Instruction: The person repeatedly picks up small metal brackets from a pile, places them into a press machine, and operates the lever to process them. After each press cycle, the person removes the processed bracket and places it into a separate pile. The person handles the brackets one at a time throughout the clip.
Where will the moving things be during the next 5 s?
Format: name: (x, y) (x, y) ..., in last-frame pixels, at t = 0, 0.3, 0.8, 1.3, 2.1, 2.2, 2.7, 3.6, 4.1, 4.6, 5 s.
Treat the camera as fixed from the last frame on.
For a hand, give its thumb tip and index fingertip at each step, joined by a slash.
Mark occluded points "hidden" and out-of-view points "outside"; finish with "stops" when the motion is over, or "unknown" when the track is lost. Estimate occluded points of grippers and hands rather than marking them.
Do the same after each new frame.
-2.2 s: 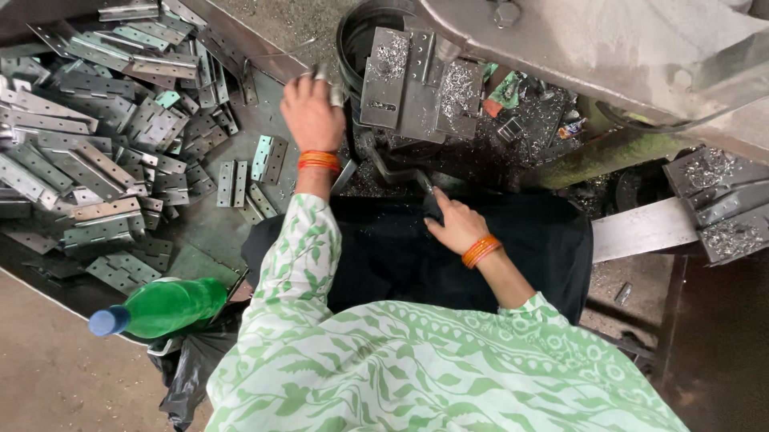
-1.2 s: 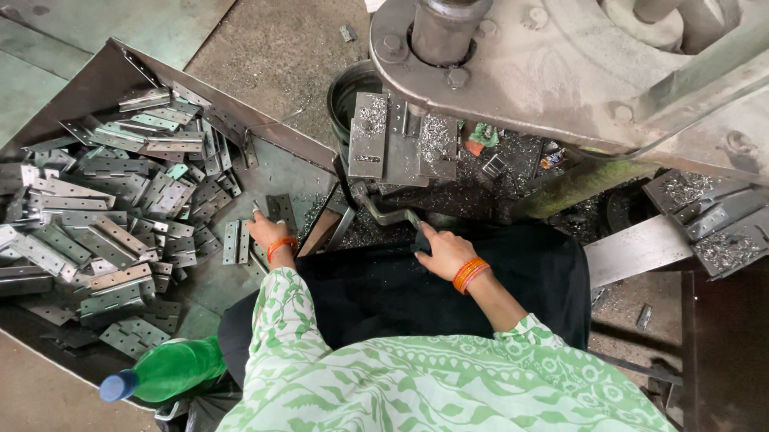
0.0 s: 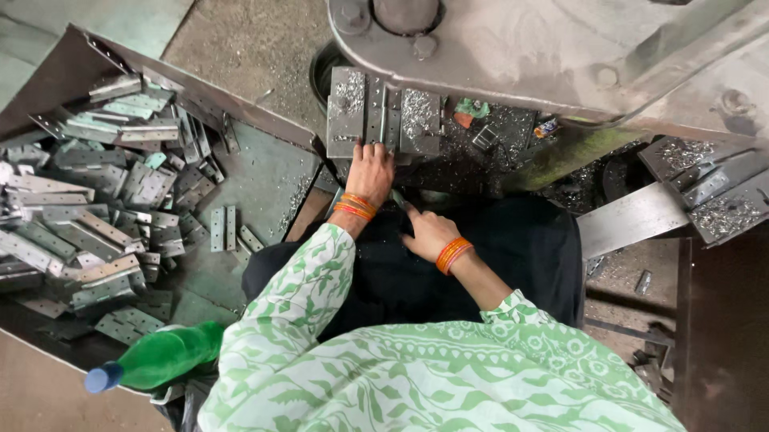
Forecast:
steel hinge with holes: (383, 116) (383, 112) (373, 110) (380, 110) (377, 102) (378, 100) (377, 96) (377, 96) (377, 97) (376, 89) (384, 130)
bent metal lever with black grip: (402, 203) (400, 197) (397, 215) (397, 199) (399, 208) (396, 222) (393, 209) (393, 222) (395, 211) (395, 213) (403, 202)
left hand: (389, 165)/(386, 156) (384, 160)/(381, 149) (387, 158)/(381, 149) (392, 156)/(385, 150) (388, 143)/(384, 138) (387, 141)/(384, 134) (385, 132)/(382, 129) (386, 128)/(383, 114) (385, 130)/(384, 115) (384, 124)/(382, 112) (389, 168)/(384, 163)
right hand: (405, 237)/(408, 200) (405, 238)/(412, 199) (408, 257)/(413, 215) (410, 239)/(416, 199) (413, 249)/(417, 210) (409, 258)/(412, 218) (412, 244)/(413, 209) (407, 258)/(407, 219) (410, 254)/(411, 213) (410, 254)/(411, 214) (413, 239)/(418, 202)

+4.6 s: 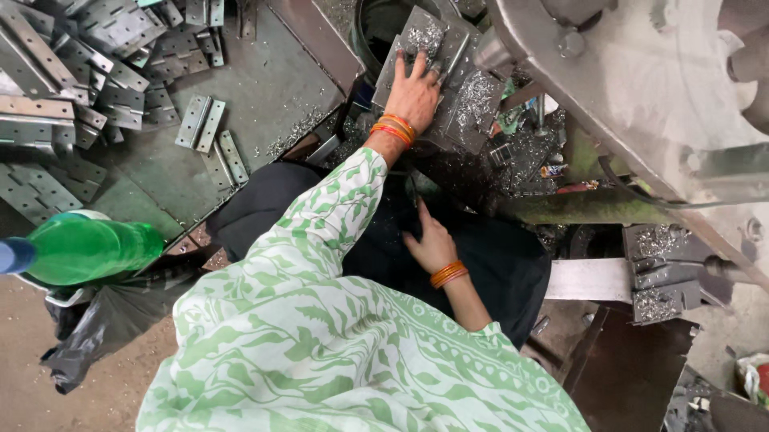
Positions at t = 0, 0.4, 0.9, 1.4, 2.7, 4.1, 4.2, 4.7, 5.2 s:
steel hinge with holes: (457, 58) (443, 103) (431, 111) (470, 119) (440, 108) (444, 87) (442, 84) (452, 72) (451, 66)
bent metal lever with black grip: (412, 190) (430, 183) (424, 181) (422, 185) (419, 182) (406, 204) stops
left hand: (433, 96)/(434, 83) (423, 142)/(417, 135) (426, 139)/(429, 122) (444, 108)/(441, 100) (421, 141)/(431, 122) (424, 115)/(423, 105) (424, 111)/(424, 102) (427, 107)/(427, 97) (430, 106)/(429, 92)
right hand: (405, 235)/(421, 196) (420, 222)/(436, 188) (420, 217)/(435, 185) (481, 148)/(495, 136) (418, 225)/(428, 192) (394, 245)/(415, 205) (401, 243)/(421, 203) (395, 243)/(413, 205) (397, 242)/(412, 204)

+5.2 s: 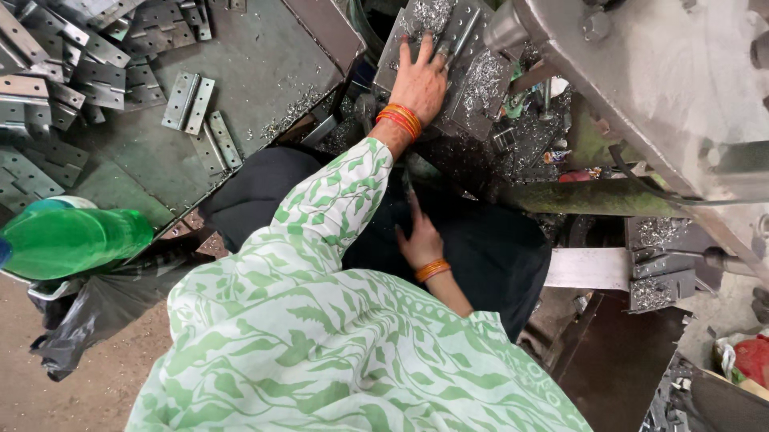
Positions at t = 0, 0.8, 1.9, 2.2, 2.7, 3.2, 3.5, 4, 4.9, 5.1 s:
steel hinge with holes: (189, 102) (194, 82) (339, 43) (460, 72) (453, 62) (455, 52) (464, 53) (460, 51) (458, 40) (461, 37)
bent metal lever with black grip: (407, 182) (400, 162) (418, 154) (427, 168) (421, 167) (410, 183) (418, 181) (412, 188) (417, 173) (413, 180)
left hand: (439, 82)/(438, 67) (230, 91)/(221, 75) (322, 47)/(326, 21) (441, 120)/(445, 97) (435, 121)/(433, 108) (437, 109)/(437, 97) (431, 104)/(433, 88) (434, 89)/(433, 76) (439, 85)/(438, 73) (438, 82)/(440, 66)
right hand: (399, 225)/(416, 186) (413, 211)/(423, 180) (419, 205)/(430, 172) (419, 205)/(429, 172) (415, 204)/(426, 169) (400, 224)/(406, 193) (407, 221)/(415, 192) (398, 226)/(403, 202) (409, 217)/(415, 188) (405, 222)/(411, 195)

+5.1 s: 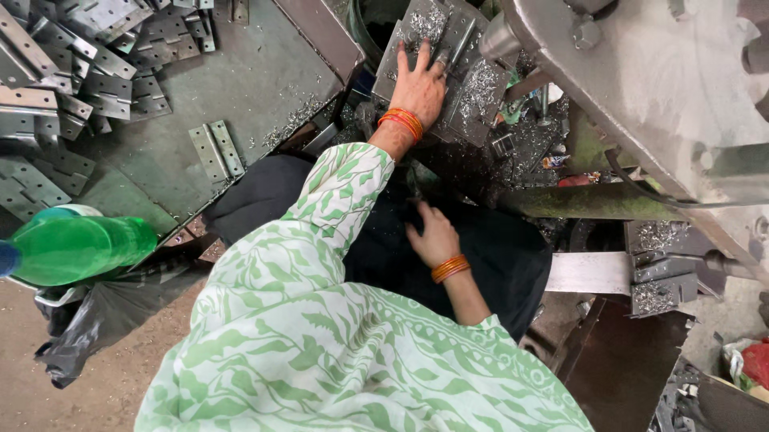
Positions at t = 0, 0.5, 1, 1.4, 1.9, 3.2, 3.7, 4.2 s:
steel hinge with holes: (461, 46) (461, 48) (440, 104) (444, 113) (475, 91) (447, 68) (449, 55) (452, 46)
bent metal lever with black grip: (415, 186) (415, 183) (425, 174) (424, 170) (426, 171) (421, 172) (409, 183) (403, 187)
left hand: (438, 88)/(440, 73) (435, 88)/(437, 73) (421, 139)/(421, 127) (426, 123)/(433, 105) (434, 88)/(435, 61) (427, 104)/(427, 91) (429, 94)/(428, 83) (429, 89)/(431, 76)
right hand: (407, 228)/(413, 201) (410, 226)/(414, 200) (419, 212)/(423, 186) (427, 198)/(445, 166) (490, 123)/(501, 114) (416, 218)/(431, 181) (401, 229)/(421, 188) (395, 232)/(413, 195)

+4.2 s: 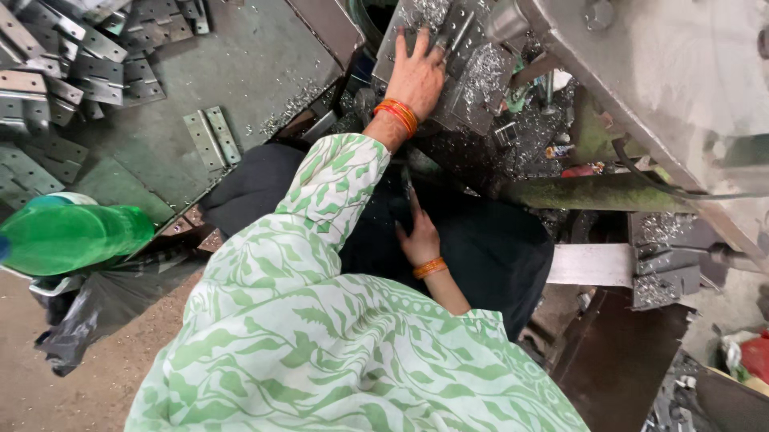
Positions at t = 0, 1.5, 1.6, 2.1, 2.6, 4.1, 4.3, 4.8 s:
steel hinge with holes: (211, 137) (211, 137) (211, 137) (211, 137) (211, 137) (458, 68) (474, 73) (455, 58)
bent metal lever with black grip: (407, 180) (421, 162) (420, 163) (411, 169) (405, 162) (425, 149) (423, 152) (421, 154)
left hand: (435, 80)/(437, 68) (425, 78)/(431, 58) (431, 78)/(436, 60) (439, 69)/(437, 57) (376, 45)/(369, 11) (406, 58)/(417, 2) (417, 81)/(433, 49) (429, 99)/(424, 91)
right hand: (399, 225)/(417, 188) (415, 207)/(430, 167) (414, 208)/(430, 167) (403, 222)/(419, 178) (401, 221)/(418, 179) (416, 204)/(430, 167) stops

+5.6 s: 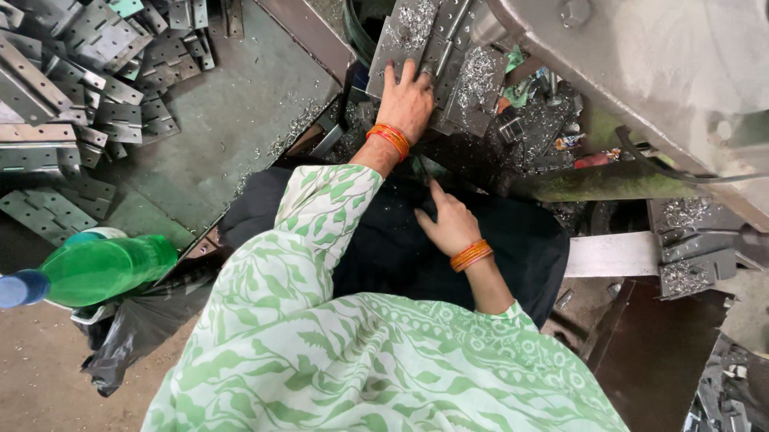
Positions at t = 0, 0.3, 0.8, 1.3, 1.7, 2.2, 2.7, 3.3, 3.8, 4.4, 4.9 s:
steel hinge with holes: (441, 66) (444, 59) (445, 51) (445, 48) (452, 39) (440, 71) (435, 102) (469, 108) (433, 91) (431, 73) (440, 55)
bent metal lever with black grip: (424, 173) (411, 189) (417, 179) (419, 175) (413, 185) (422, 173) (422, 172) (425, 173) (425, 173) (412, 186) (415, 184)
left hand: (424, 102)/(421, 95) (424, 97)/(423, 89) (426, 82)/(425, 73) (426, 91)/(427, 77) (431, 80)/(432, 64) (422, 114)/(420, 100) (417, 130)/(416, 118) (439, 96)/(440, 85) (425, 122)/(419, 104) (418, 106)/(417, 94) (426, 91)/(427, 80)
right hand: (419, 217)/(433, 180) (404, 235)/(422, 196) (414, 228)/(427, 187) (418, 220)/(428, 181) (405, 231)/(417, 193) (419, 216)/(431, 178) (421, 211)/(432, 176) (483, 125)/(490, 116) (438, 134)/(439, 116) (407, 232)/(427, 193) (410, 228)/(427, 187)

